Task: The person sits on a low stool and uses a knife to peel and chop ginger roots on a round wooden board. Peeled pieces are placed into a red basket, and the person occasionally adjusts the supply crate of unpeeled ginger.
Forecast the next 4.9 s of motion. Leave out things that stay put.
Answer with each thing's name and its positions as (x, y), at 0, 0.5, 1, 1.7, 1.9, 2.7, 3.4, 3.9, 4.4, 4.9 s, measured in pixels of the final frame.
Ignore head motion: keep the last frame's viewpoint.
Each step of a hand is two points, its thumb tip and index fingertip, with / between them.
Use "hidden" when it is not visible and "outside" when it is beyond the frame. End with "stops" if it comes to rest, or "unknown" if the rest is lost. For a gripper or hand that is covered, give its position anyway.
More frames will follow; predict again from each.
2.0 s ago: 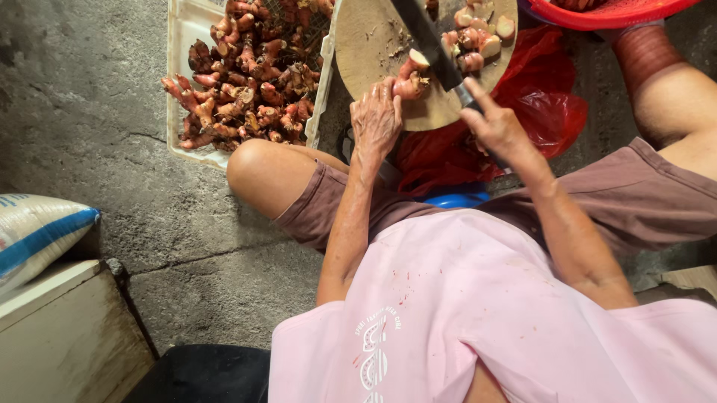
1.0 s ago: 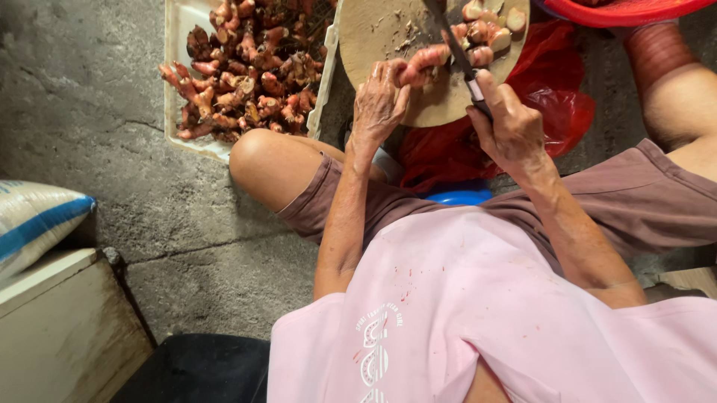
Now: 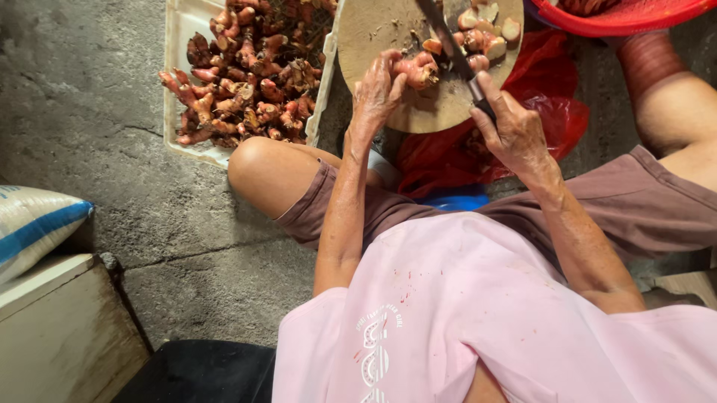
large knife with black handle: (457, 56) (455, 59) (452, 64) (440, 64) (459, 61) (442, 63) (452, 58) (466, 55) (459, 55) (452, 57)
left hand: (404, 75)/(396, 54) (405, 74)/(393, 52) (404, 87)/(393, 70) (409, 81)/(395, 68) (408, 90)/(397, 78) (407, 88)/(397, 76) (417, 90)/(403, 80) (422, 88)/(408, 78) stops
right hand: (475, 111)/(485, 74) (473, 113)/(481, 76) (469, 108)/(476, 74) (464, 118)/(467, 82) (470, 117)/(485, 79) (465, 113)/(470, 76) (468, 112)/(477, 76) (472, 112)/(488, 74) (473, 110)/(483, 74) (475, 119)/(485, 83)

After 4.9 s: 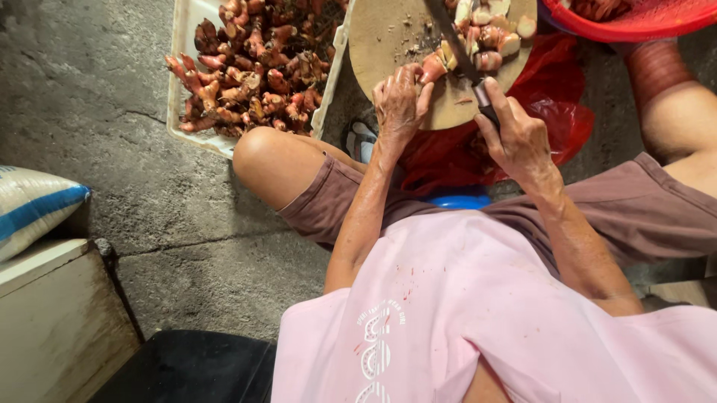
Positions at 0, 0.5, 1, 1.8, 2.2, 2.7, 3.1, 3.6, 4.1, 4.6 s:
large knife with black handle: (462, 56) (453, 68) (434, 57) (466, 60) (443, 58) (446, 59) (433, 59) (430, 61) (422, 56) (414, 62)
small pink ginger root: (430, 68) (423, 69) (425, 74) (424, 67) (425, 67) (427, 63) (425, 69) (425, 70) (421, 73) (411, 74)
left hand: (430, 85)/(419, 72) (423, 82)/(413, 67) (427, 86)/(414, 63) (408, 70)/(400, 53) (417, 75)/(410, 59) (423, 77)/(415, 61) (426, 73)/(415, 54) (423, 77)/(416, 62) (422, 78)/(413, 62) (420, 80)/(410, 67)
right hand: (481, 119)/(493, 83) (480, 119)/(482, 88) (463, 124)/(465, 91) (479, 117)/(493, 79) (465, 114)/(469, 77) (473, 117)/(478, 80) (464, 119)/(466, 84) (462, 125)/(463, 91) (457, 126)/(458, 93) (453, 129)/(454, 97)

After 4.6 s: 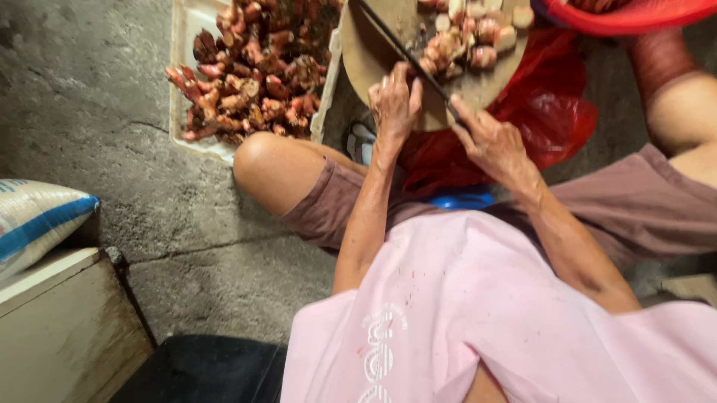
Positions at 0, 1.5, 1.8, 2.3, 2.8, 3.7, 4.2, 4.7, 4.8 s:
large knife with black handle: (412, 62) (475, 93) (469, 93) (599, 67) (705, 6) (656, 42) (659, 35) (654, 46) (652, 44)
handful of ginger slices: (468, 38) (463, 2) (450, 1) outside hidden hidden hidden hidden hidden
left hand: (419, 79)/(408, 67) (469, 10)/outside (457, 12)/outside outside outside outside outside outside outside
right hand: (454, 128)/(454, 96) (483, 159)/(496, 125) (480, 162)/(492, 125) (581, 133)/(616, 96) (641, 104)/(684, 84) (610, 124)/(647, 99) (611, 128)/(648, 102) (604, 135)/(636, 112) (602, 135)/(635, 112)

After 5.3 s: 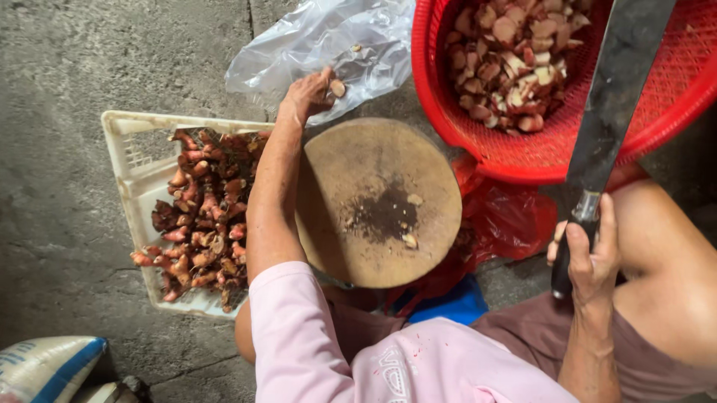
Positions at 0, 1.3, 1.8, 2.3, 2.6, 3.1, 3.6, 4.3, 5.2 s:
large knife with black handle: (605, 125) (432, 188) (472, 135) (472, 137) (470, 137) (477, 141) (463, 141) (461, 197) (432, 173)
large branched ginger root: hidden hidden hidden hidden (186, 246) (225, 247) (235, 234) (377, 208) (363, 204)
right hand: (573, 227)/(603, 192) (500, 250)/(493, 216) (505, 197)/(513, 170) (499, 193)/(506, 164) (500, 191)/(507, 165) (504, 195)/(511, 168) (485, 190)/(494, 161) (469, 235)/(485, 210) (452, 211)/(455, 174)

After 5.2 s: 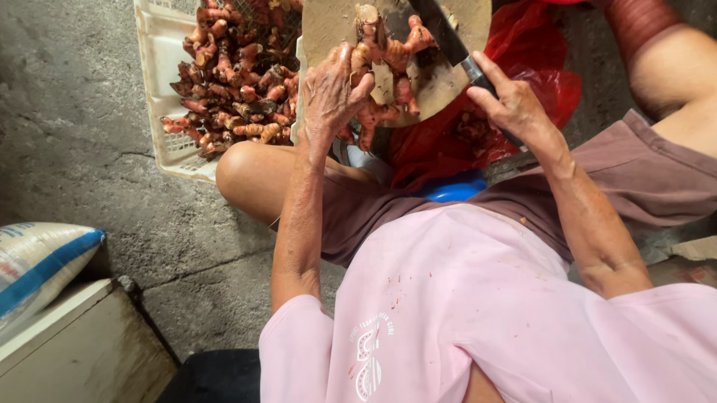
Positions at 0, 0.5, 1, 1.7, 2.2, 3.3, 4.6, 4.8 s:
large knife with black handle: (455, 49) (440, 31) (449, 20) (473, 29) (477, 26) (456, 36) (450, 25) (443, 30)
large branched ginger root: (381, 69) (379, 58) (379, 58) (392, 50) (389, 50) (391, 64) stops
left hand: (364, 76)/(348, 60) (328, 48)/(305, 18) (308, 33)/(298, 16) (373, 67)/(356, 51) (377, 58)/(352, 33) (376, 75)/(365, 59) (381, 57)/(371, 46) (380, 57)/(370, 49)
right hand: (470, 94)/(478, 52) (463, 88)/(468, 48) (470, 85)/(480, 40) (478, 83)/(489, 37) (479, 66)/(494, 25) (478, 82)/(485, 42) (468, 85)/(478, 42) (464, 84)/(470, 44)

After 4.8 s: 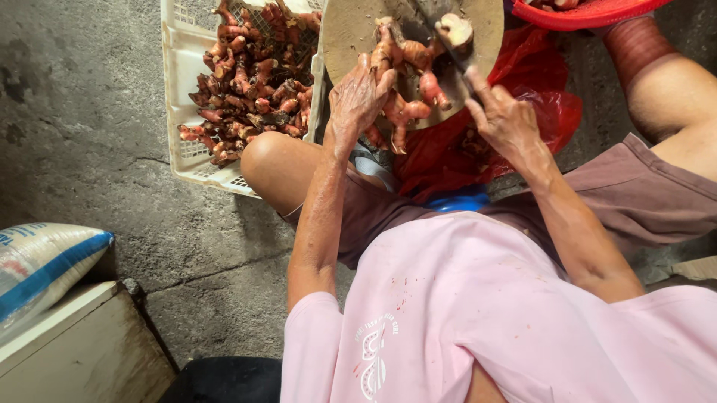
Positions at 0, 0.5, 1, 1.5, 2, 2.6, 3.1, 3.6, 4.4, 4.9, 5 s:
large knife with black handle: (450, 52) (439, 49) (434, 57) (428, 62) (519, 35) (455, 70) (458, 77) (483, 86) (456, 55) (447, 68) (447, 68)
large branched ginger root: (399, 78) (402, 79) (399, 81) (397, 83) (398, 82) (388, 69) (388, 73) (375, 95) (383, 90) (383, 57) (382, 43)
left hand: (389, 74)/(381, 67) (383, 83)/(386, 74) (383, 80)/(382, 72) (380, 85)/(381, 74) (385, 73)/(371, 69) (383, 80)/(361, 67) (385, 93)/(364, 75) (357, 80)/(354, 62) (357, 75)/(357, 58) (361, 76)/(363, 48) (369, 70)/(375, 44)
right hand: (470, 103)/(476, 65) (468, 107)/(470, 71) (458, 110)/(461, 72) (460, 111)/(465, 77) (523, 82)/(534, 43) (475, 125)/(483, 87) (475, 131)/(485, 93) (497, 150)/(514, 112) (469, 104)/(477, 66) (464, 118)/(474, 83) (464, 116)/(475, 80)

